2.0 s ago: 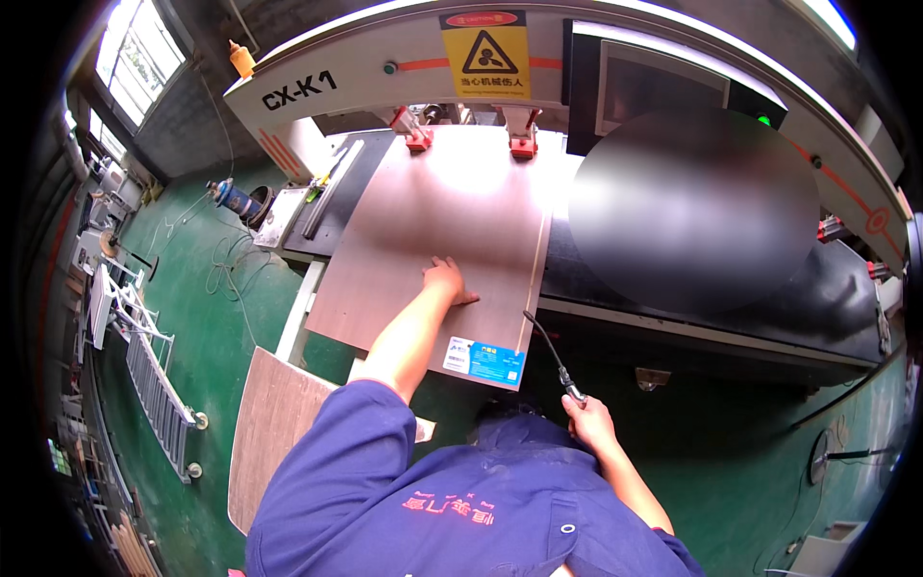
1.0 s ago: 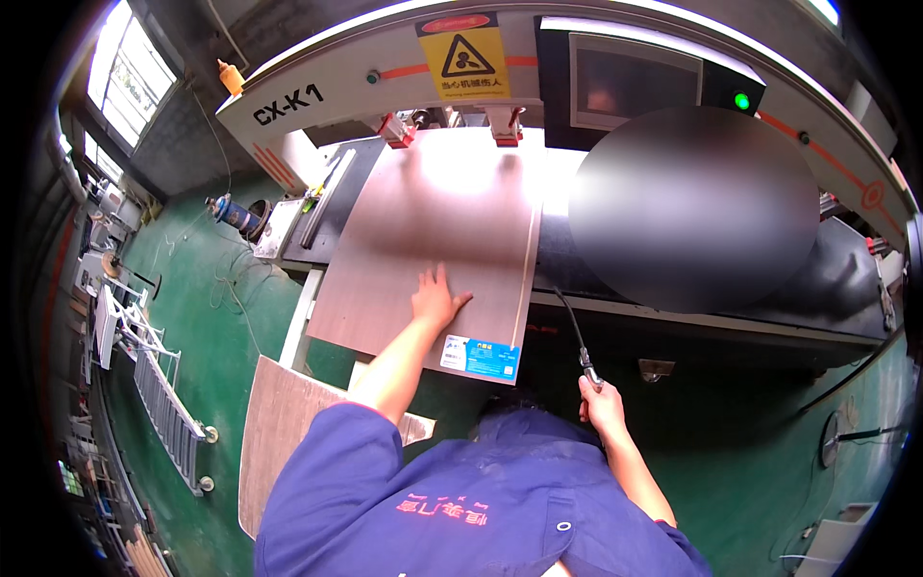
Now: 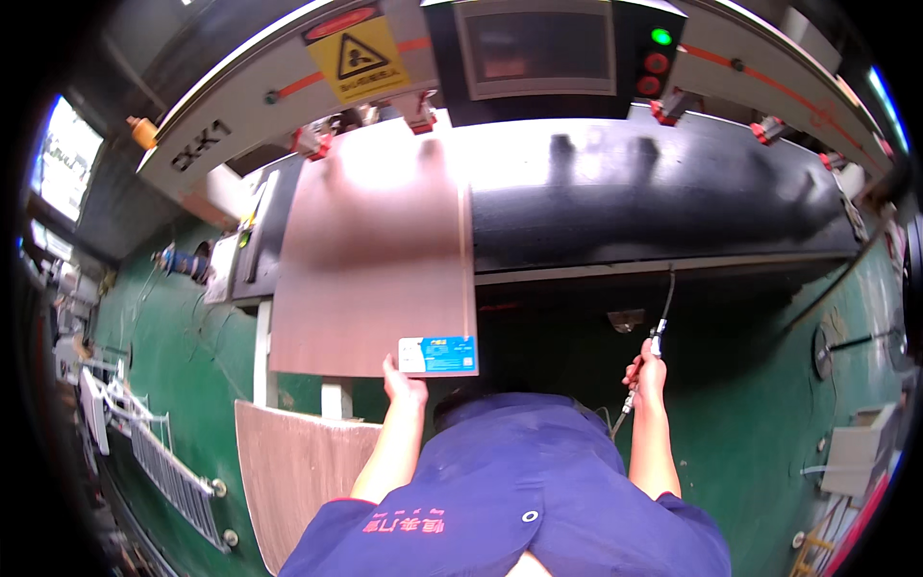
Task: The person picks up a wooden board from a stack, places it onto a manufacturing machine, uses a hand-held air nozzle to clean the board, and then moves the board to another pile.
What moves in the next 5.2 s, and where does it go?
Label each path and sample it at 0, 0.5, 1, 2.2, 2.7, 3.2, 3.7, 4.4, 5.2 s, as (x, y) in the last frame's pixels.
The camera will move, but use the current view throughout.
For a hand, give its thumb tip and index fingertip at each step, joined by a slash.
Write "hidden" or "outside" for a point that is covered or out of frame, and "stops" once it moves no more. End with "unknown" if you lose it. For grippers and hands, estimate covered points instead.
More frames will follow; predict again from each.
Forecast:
brown wooden board with blue label: (375, 245) (375, 246) (343, 274) (383, 391) (403, 412) (396, 425) (405, 443) (443, 541) outside
air blow gun with long black nozzle: (658, 335) (602, 316) (538, 268) (456, 202) (466, 195) (444, 205) (410, 214) (373, 415) outside
left hand: (386, 355)/(397, 348) (389, 360)/(408, 350) (350, 381)/(373, 378) (411, 561)/(435, 554) (433, 547)/(456, 542) (426, 540)/(454, 535) (441, 559)/(472, 547) outside outside
right hand: (647, 338)/(638, 361) (593, 328)/(590, 354) (534, 283)/(544, 308) (453, 212)/(470, 230) (464, 205)/(474, 214) (431, 222)/(449, 231) (371, 299)/(391, 302) (350, 399)/(371, 396) outside

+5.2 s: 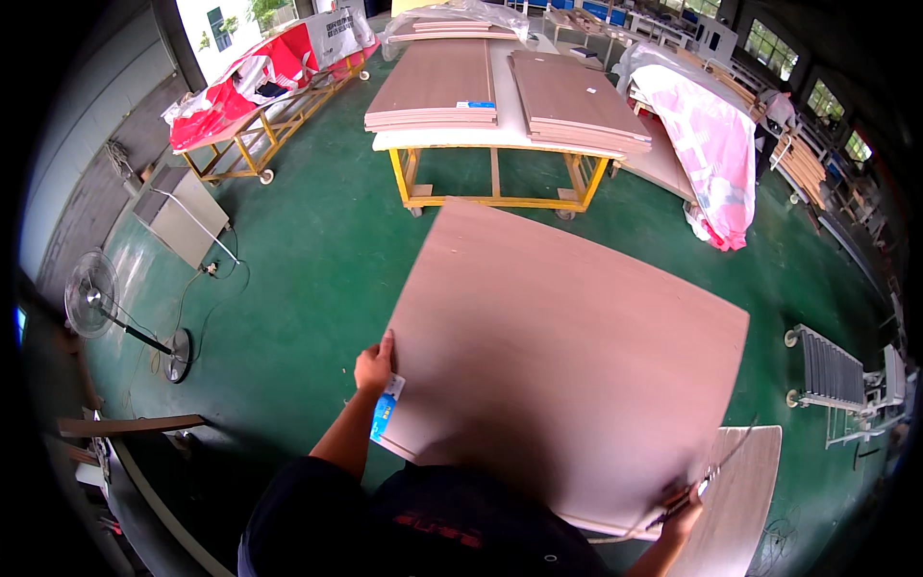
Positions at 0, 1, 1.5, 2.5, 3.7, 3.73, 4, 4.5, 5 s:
brown wooden board with blue label: (555, 361) (416, 250) (472, 169) (570, 130) (563, 112) (563, 111) (561, 111) (568, 103) (571, 104)
air blow gun with long black nozzle: (707, 480) (578, 252) (625, 213) (643, 227) (623, 187) (622, 185) (620, 182) (593, 150) (589, 146)
left hand: (387, 336)/(386, 355) (289, 304)/(297, 332) (343, 192)/(347, 217) (523, 86)/(510, 97) (515, 100)/(506, 94) (516, 100)/(508, 93) (512, 105)/(499, 99) (524, 92)/(514, 85) (529, 92)/(522, 85)
right hand: (698, 483)/(685, 490) (562, 268)/(566, 274) (606, 223)/(606, 229) (632, 224)/(627, 230) (609, 187)/(607, 191) (608, 185)/(607, 189) (605, 184)/(605, 186) (578, 153)/(578, 154) (573, 150)/(574, 153)

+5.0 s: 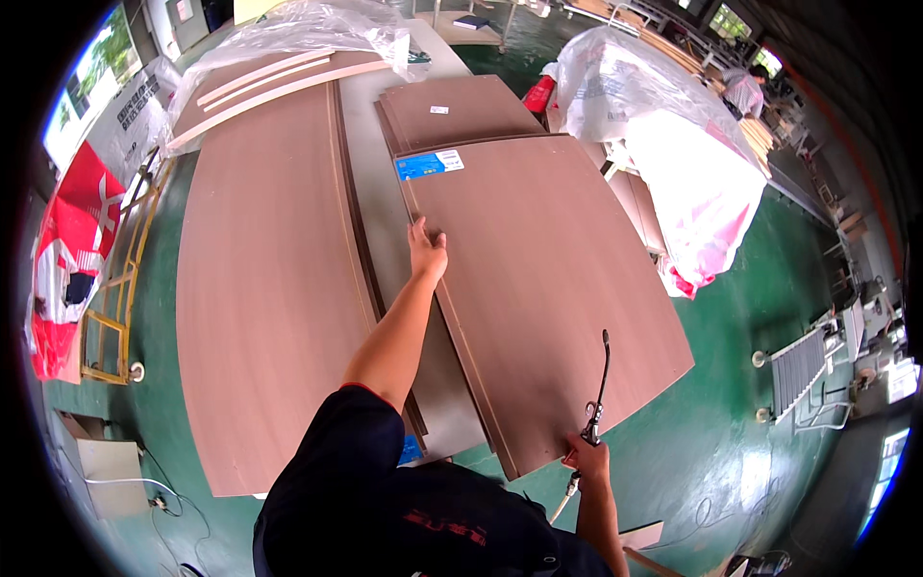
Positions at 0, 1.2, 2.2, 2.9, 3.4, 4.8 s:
brown wooden board with blue label: (541, 281) (556, 262) stops
air blow gun with long black nozzle: (594, 418) (413, 533) (193, 488) (153, 343) (157, 262) (222, 135)
left hand: (439, 235)/(420, 216) outside (247, 546)/(248, 542) (173, 441)/(172, 443) (141, 231)/(151, 232) (207, 109)/(208, 99)
right hand: (569, 434)/(572, 443) (427, 563)/(429, 551) (192, 504)/(202, 507) (147, 344)/(151, 352) (157, 258)/(155, 267) (214, 139)/(212, 146)

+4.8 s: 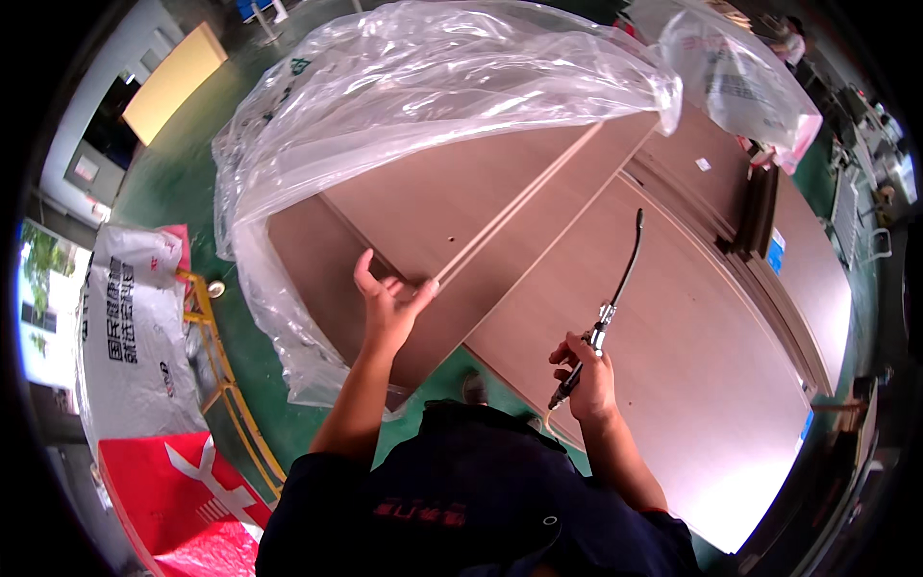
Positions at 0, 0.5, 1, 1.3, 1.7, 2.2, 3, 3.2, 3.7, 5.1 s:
air blow gun with long black nozzle: (601, 323) (532, 284) (532, 277) (555, 284) (588, 309) (591, 328) (683, 415) (693, 428) (682, 432) (672, 438)
brown wooden board with small white label: (440, 180) (440, 187) (452, 185) (462, 203) (473, 237) (475, 247) (529, 299) (540, 305) (533, 278) (511, 261)
left hand: (423, 275)/(375, 250) (406, 231)/(404, 258) (412, 240)/(411, 261) (435, 282)/(431, 305) (486, 352)/(479, 350) (475, 342)/(492, 349) (418, 361)/(449, 353) (433, 368)/(454, 356) (357, 335)/(343, 332) (322, 143)/(311, 138)
right hand: (576, 335)/(568, 346) (514, 294)/(513, 304) (512, 280)/(511, 291) (537, 284)/(529, 294) (561, 317)/(562, 325) (570, 330)/(560, 325) (663, 432)/(655, 400) (677, 442)/(665, 413) (674, 429)/(661, 415) (658, 439)/(647, 437)

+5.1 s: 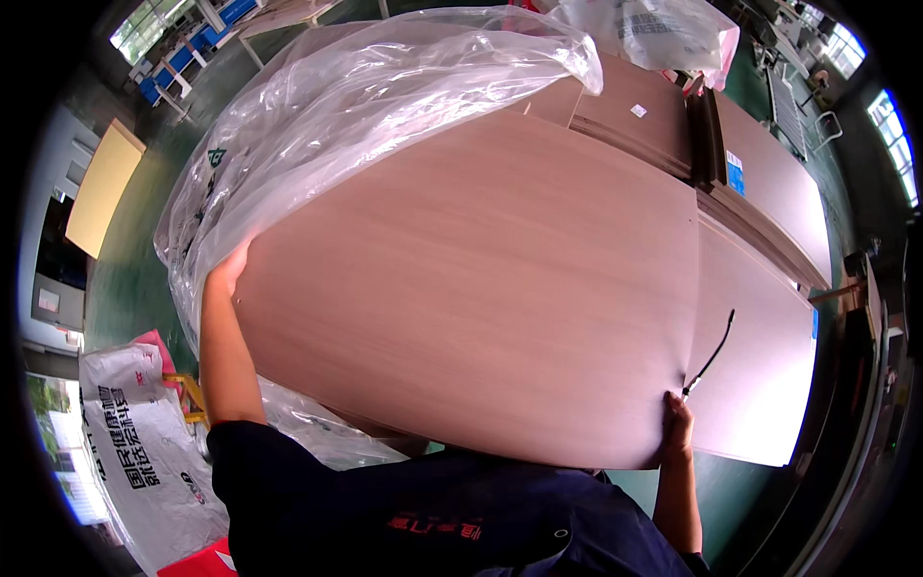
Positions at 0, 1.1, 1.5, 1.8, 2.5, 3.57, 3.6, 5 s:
air blow gun with long black nozzle: (688, 389) (693, 450) (711, 503) (711, 545) (719, 549) (720, 529) (721, 526) (720, 562)
brown wooden board with small white label: (476, 281) (557, 326) (640, 386) (693, 432) (721, 411) (723, 373) (722, 372) (729, 451)
pair of plain brown wooden boards: hidden hidden hidden hidden hidden (689, 359) (687, 358) (677, 273)
left hand: (254, 219)/(242, 216) (273, 219)/(266, 222) (363, 207)/(347, 202) (535, 220)/(520, 224) (647, 228)/(619, 224) (674, 237)/(649, 226) (675, 236)/(650, 225) (671, 415)/(662, 392)
right hand: (674, 396)/(663, 397) (679, 448)/(670, 440) (700, 503)/(693, 497) (705, 541)/(699, 535) (715, 542)/(709, 542) (713, 522)/(709, 527) (715, 520)/(710, 523) (714, 554)/(713, 558)

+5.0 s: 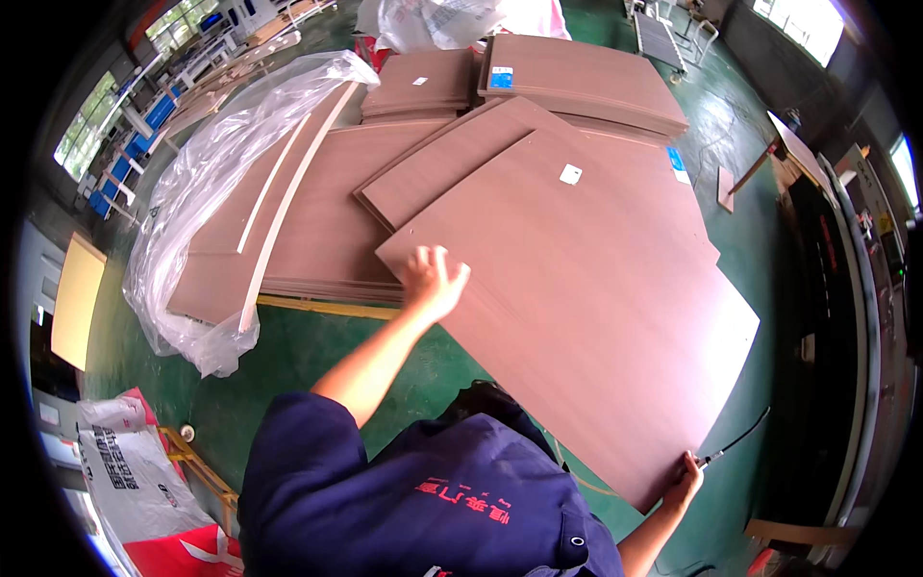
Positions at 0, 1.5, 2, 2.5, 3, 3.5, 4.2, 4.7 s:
air blow gun with long black nozzle: (704, 462) (722, 570) (767, 556) (814, 479) (855, 398) (864, 347) (865, 294) (861, 276)
brown wooden board with small white label: (584, 296) (771, 398) (814, 392) (836, 338) (843, 293) (844, 255) (840, 226) (833, 213)
left hand: (462, 269)/(440, 251) (648, 238)/(634, 262) (755, 254)/(742, 267) (787, 223)/(777, 231) (791, 216)/(783, 224) (801, 185)/(794, 191) (803, 169)/(797, 174) (799, 162)/(792, 167)
right hand: (688, 453)/(690, 459) (723, 560)/(722, 559) (763, 547)/(762, 546) (812, 471)/(811, 470) (850, 394)/(848, 396) (860, 344)/(859, 347) (860, 293)/(861, 295) (858, 276)/(857, 278)

